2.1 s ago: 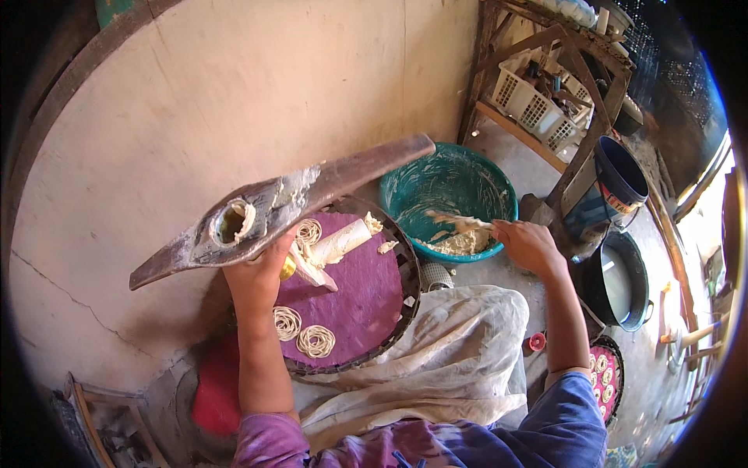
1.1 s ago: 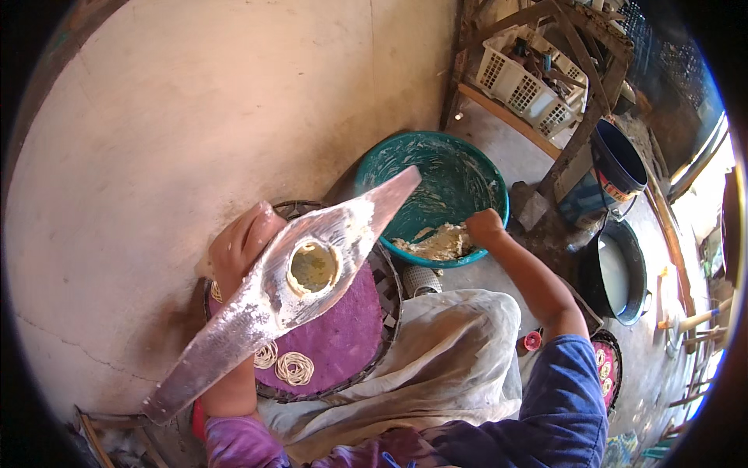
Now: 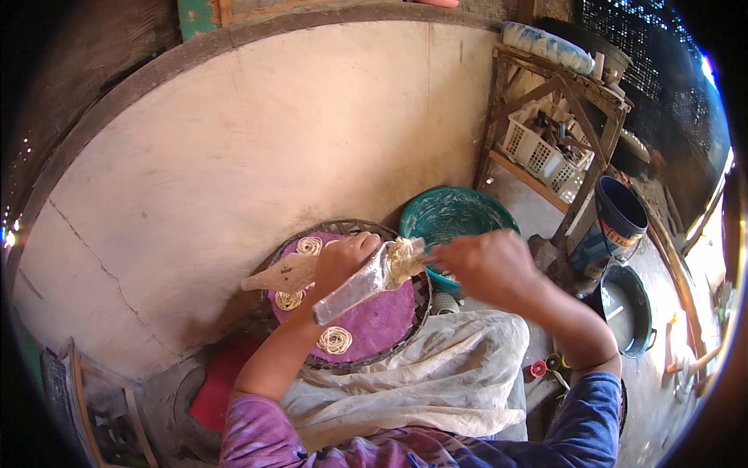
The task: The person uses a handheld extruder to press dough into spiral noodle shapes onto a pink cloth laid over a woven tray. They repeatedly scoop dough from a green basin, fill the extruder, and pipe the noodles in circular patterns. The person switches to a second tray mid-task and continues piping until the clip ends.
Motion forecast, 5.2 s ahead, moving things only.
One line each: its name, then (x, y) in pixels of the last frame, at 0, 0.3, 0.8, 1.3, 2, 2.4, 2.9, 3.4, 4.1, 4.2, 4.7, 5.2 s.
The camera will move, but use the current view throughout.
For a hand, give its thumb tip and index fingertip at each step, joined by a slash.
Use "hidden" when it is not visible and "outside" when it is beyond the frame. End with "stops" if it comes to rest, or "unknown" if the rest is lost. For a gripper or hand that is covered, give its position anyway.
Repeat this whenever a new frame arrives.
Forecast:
dark wooden extruder body with brass barrel: (380, 269) (306, 254) (290, 242) (301, 225) (207, 206) (285, 267) (348, 334) (391, 335) (363, 303) (366, 306) (381, 306) (382, 303)
light wooden T-shaped plunger: (284, 276) (231, 300) (226, 310) (239, 294) (302, 269) (418, 311) (385, 304) (439, 280) (373, 277) (378, 279) (393, 282) (386, 278)
dough-covered spatula: (415, 257) (389, 264) (361, 251) (363, 235) (453, 272) (477, 279) stops
left hand: (382, 259)/(372, 251) (321, 257)/(307, 242) (310, 243)/(293, 224) (315, 224)/(308, 207) (239, 211)/(229, 200) (311, 268)/(304, 254) (377, 356)/(382, 328) (334, 312)/(360, 255) (278, 241)/(302, 233) (280, 243)/(304, 235) (295, 245)/(317, 240) (290, 254)/(298, 253)
right hand: (456, 270)/(448, 257) (459, 276)/(437, 252) (430, 263)/(415, 240) (409, 282)/(397, 254) (451, 279)/(452, 270) (444, 287)/(401, 308) (404, 360)/(405, 277) (484, 317)/(427, 368) (411, 284)/(411, 316) (416, 282)/(416, 315) (431, 288)/(429, 314) (419, 290)/(392, 314)

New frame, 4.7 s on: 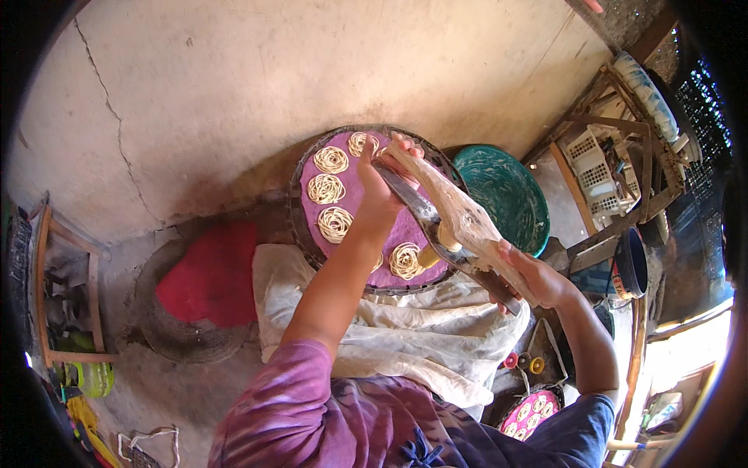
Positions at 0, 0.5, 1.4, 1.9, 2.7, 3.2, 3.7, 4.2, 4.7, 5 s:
dark wooden extruder body with brass barrel: (442, 240) (435, 236) (455, 218) (464, 226) (443, 206) (413, 201) (420, 207) (420, 209) (385, 183) (370, 186)
light wooden T-shaped plunger: (465, 220) (451, 212) (476, 197) (482, 208) (462, 186) (431, 183) (438, 191) (431, 188) (403, 166) (385, 164)
left hand: (365, 135)/(395, 140) (355, 142)/(367, 144) (386, 115)/(412, 122) (395, 127)/(422, 135) (363, 98)/(377, 106) (338, 110)/(361, 114) (344, 123)/(368, 124) (341, 129)/(351, 137) (303, 100)/(326, 106) (292, 110)/(312, 111)
right hand: (505, 244)/(482, 267) (469, 238)/(435, 251) (511, 213)/(491, 249) (517, 225)/(501, 260) (459, 226)/(453, 228) (470, 192)/(458, 238) (478, 198)/(476, 245) (451, 201)/(419, 213) (441, 173)/(428, 200) (426, 166)/(436, 214)

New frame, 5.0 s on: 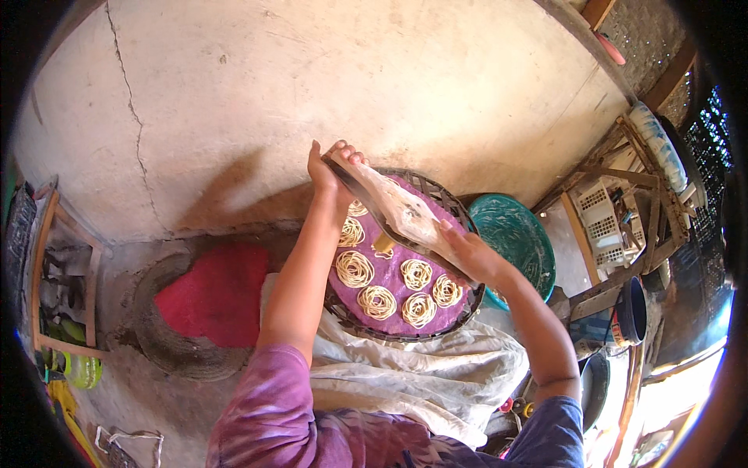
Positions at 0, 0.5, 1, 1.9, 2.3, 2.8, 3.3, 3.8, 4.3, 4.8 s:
dark wooden extruder body with brass barrel: (392, 234) (404, 238) (400, 238) (389, 206) (391, 207) (404, 210) (391, 198) (263, 273) (321, 328) (384, 376)
light wooden T-shaped plunger: (408, 214) (419, 219) (409, 217) (403, 188) (406, 190) (411, 191) (401, 181) (279, 306) (316, 365) (397, 359)
left hand: (319, 146)/(340, 151) (327, 156)/(346, 160) (321, 157)/(328, 168) (308, 133)/(326, 142) (314, 134)/(327, 143) (328, 138)/(332, 152) (297, 127)/(304, 139) (115, 209)/(145, 259) (173, 254)/(213, 314) (408, 398)/(410, 349)
right hand: (448, 221)/(452, 267) (457, 228)/(463, 268) (435, 224)/(401, 242) (435, 194)/(453, 226) (439, 195)/(455, 225) (465, 177)/(422, 201) (407, 221)/(398, 206) (473, 227)/(469, 223) (452, 324)/(433, 316) (422, 387)/(429, 347)

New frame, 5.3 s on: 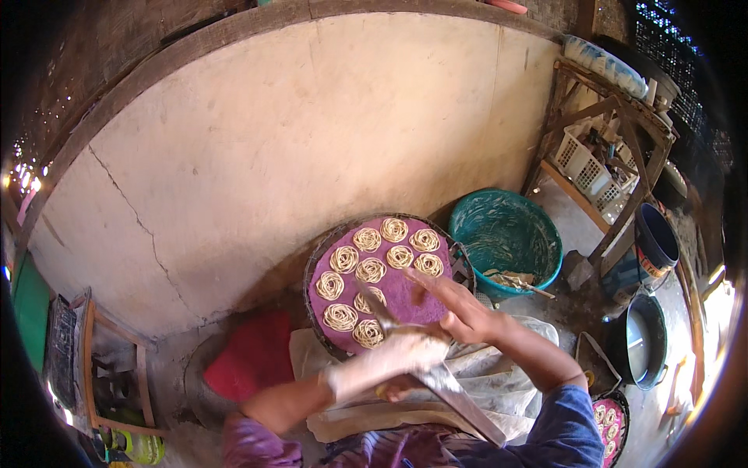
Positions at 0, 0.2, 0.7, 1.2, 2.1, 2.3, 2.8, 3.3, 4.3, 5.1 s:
dark wooden extruder body with brass barrel: (427, 369) (423, 322) (347, 259) (324, 177) (365, 238) (371, 240) (377, 258) (400, 267) (393, 214) (189, 299)
light wooden T-shaped plunger: (392, 358) (394, 362) (510, 246) (379, 208) hidden hidden (300, 254) (306, 267) (313, 258) (278, 294)
dough-covered spatula: (524, 284) (524, 284) (524, 284) (507, 276) (521, 278) (512, 278) (516, 256) (444, 262) (436, 259) (511, 307)
left hand: (433, 352)/(435, 349) (423, 345)/(427, 342) (379, 270)/(384, 253) (344, 195)/(334, 179) (369, 227)/(355, 211) (376, 229)/(363, 215) (381, 258)/(373, 237) (412, 261)/(402, 241) (404, 222)/(390, 199) (211, 295)/(212, 276)
right hand: (431, 322)/(412, 271) (395, 361)/(361, 308) (569, 190)/(568, 183) (513, 287)/(518, 285) (538, 285)/(539, 285) (527, 283)/(529, 284) (556, 263)/(556, 262) (500, 277)/(489, 257) (470, 315)/(468, 298) (527, 317)/(526, 318)

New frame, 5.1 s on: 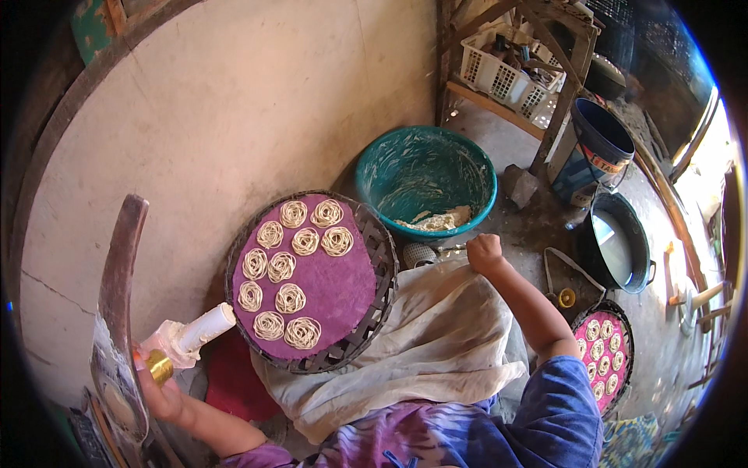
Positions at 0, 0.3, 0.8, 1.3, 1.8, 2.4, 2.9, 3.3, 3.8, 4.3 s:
dark wooden extruder body with brass barrel: (123, 374) (122, 400) (258, 295) (265, 299) (265, 300) (306, 295) (291, 297) (293, 297) (293, 297) (295, 308)
light wooden T-shaped plunger: (187, 337) (183, 368) (322, 391) (328, 393) (327, 393) (351, 398) (348, 397) (347, 394) (348, 394) (350, 406)
dough-covered spatula: (456, 247) (469, 244) (377, 277) (374, 277) (381, 273) (427, 273) (408, 288) (410, 286) (414, 284) (443, 229)
left hand: (136, 363)/(129, 346) (136, 394)/(134, 376) (257, 301)/(282, 289) (271, 307)/(286, 288) (273, 306)/(284, 289) (335, 304)/(335, 281) (324, 307)/(318, 283) (336, 313)/(322, 283) (329, 313)/(320, 292) (320, 321)/(317, 301)
right hand: (476, 253)/(475, 255) (519, 241)/(513, 236) (442, 277)/(440, 292) (436, 275)/(444, 290) (441, 271)/(456, 286) (485, 278)/(486, 294) (468, 282)/(459, 294) (469, 283)/(461, 296) (474, 280)/(476, 296) (442, 238)/(441, 230)

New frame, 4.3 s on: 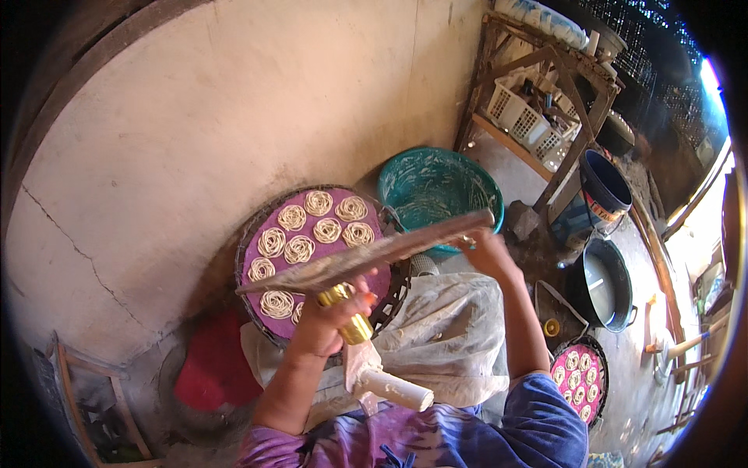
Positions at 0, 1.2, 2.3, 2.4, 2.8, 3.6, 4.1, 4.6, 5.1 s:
dark wooden extruder body with brass barrel: (337, 278) (344, 313) (319, 228) (314, 229) (342, 239) (337, 231) (372, 238) (380, 251) (366, 246)
light wooden T-shaped plunger: (374, 380) (365, 290) (325, 202) (320, 205) (344, 215) (344, 206) (379, 215) (386, 229) (361, 219)
dough-covered spatula: (458, 241) (399, 243) stops
left hand: (360, 293)/(358, 275) (384, 339)/(388, 299) (240, 174)/(254, 175) (239, 172)/(251, 175) (258, 185)/(267, 191) (249, 172)/(272, 177) (285, 178)/(300, 182) (296, 187)/(309, 196) (261, 189)/(269, 201)
right hand: (456, 249)/(455, 242) (415, 314)/(394, 310) (358, 202)/(375, 242) (358, 205)/(375, 245) (386, 196)/(367, 241) (390, 196)/(383, 238) (408, 207)/(417, 250) (431, 211)/(414, 253) (388, 258)/(383, 261)

